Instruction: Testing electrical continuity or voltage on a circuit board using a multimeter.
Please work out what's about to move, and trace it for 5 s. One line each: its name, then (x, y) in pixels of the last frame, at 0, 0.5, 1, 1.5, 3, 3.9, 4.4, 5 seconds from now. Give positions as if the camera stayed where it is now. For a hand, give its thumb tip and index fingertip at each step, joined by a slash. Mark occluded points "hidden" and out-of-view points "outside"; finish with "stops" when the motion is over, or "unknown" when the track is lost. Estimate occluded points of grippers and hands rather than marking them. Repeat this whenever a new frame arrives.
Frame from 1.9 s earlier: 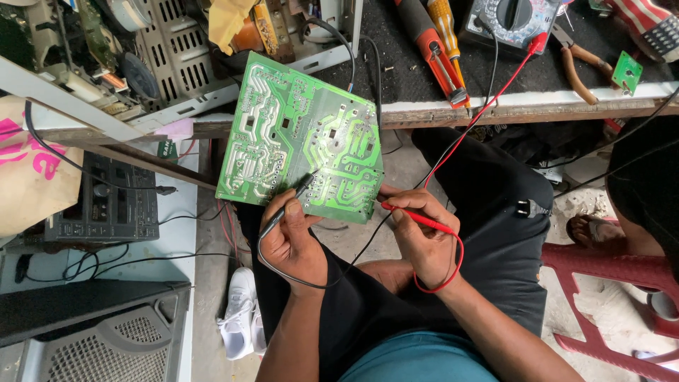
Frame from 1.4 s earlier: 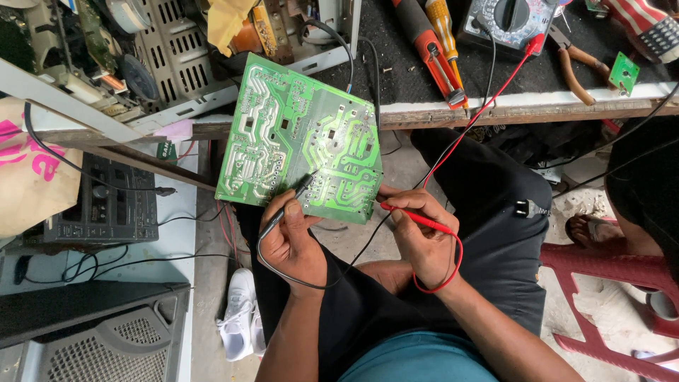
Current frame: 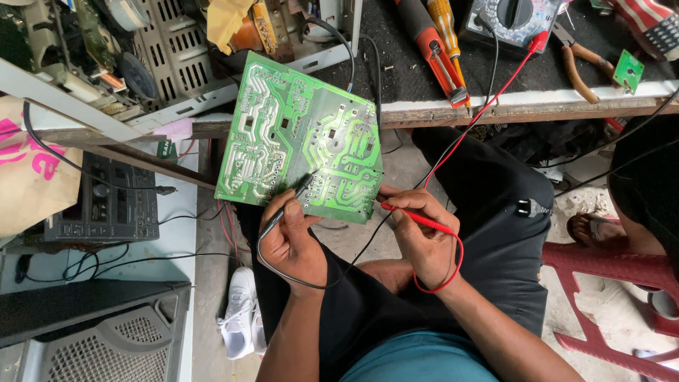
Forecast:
red multimeter probe: (417, 216) (417, 217) (417, 217) (417, 218) (416, 217) (492, 321) hidden hidden
right hand: (392, 212)/(389, 206) (393, 211)/(389, 205) (392, 211)/(389, 205) (393, 212)/(390, 206) (392, 212)/(388, 206) (474, 312)/(478, 304) unknown

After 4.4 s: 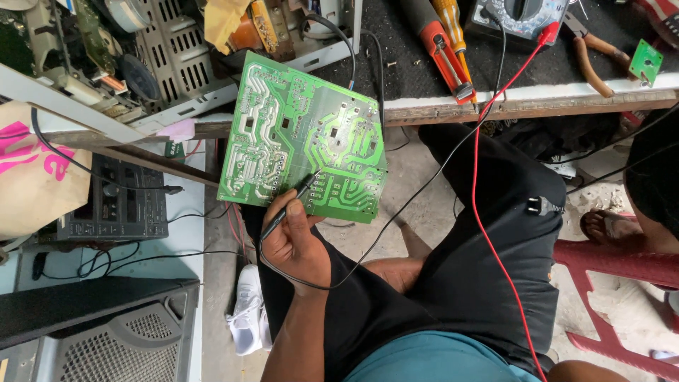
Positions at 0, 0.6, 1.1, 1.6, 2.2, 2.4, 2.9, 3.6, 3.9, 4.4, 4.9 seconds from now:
red multimeter probe: hidden hidden (407, 214) (397, 221) (406, 214) (406, 215) (429, 202) (398, 161) (385, 147) (381, 152) (398, 155)

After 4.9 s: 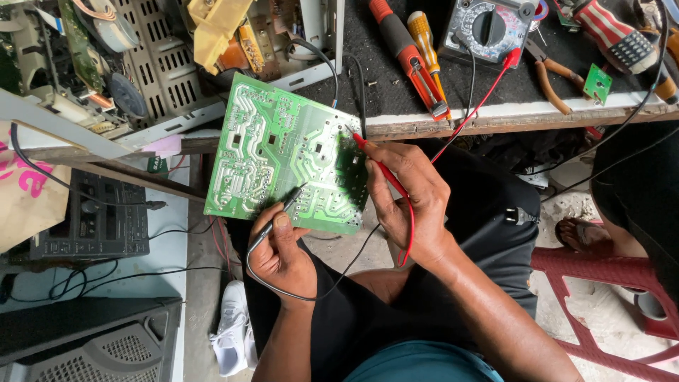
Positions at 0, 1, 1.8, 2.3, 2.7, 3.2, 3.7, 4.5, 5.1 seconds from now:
red multimeter probe: (381, 167) (376, 171) (369, 171) (361, 186) (347, 192) (355, 227) (345, 226) stops
right hand: (368, 162)/(363, 150) (362, 165)/(359, 155) (358, 166)/(354, 157) (349, 181)/(343, 172) (335, 190)/(328, 183) (339, 223)/(331, 218) stops

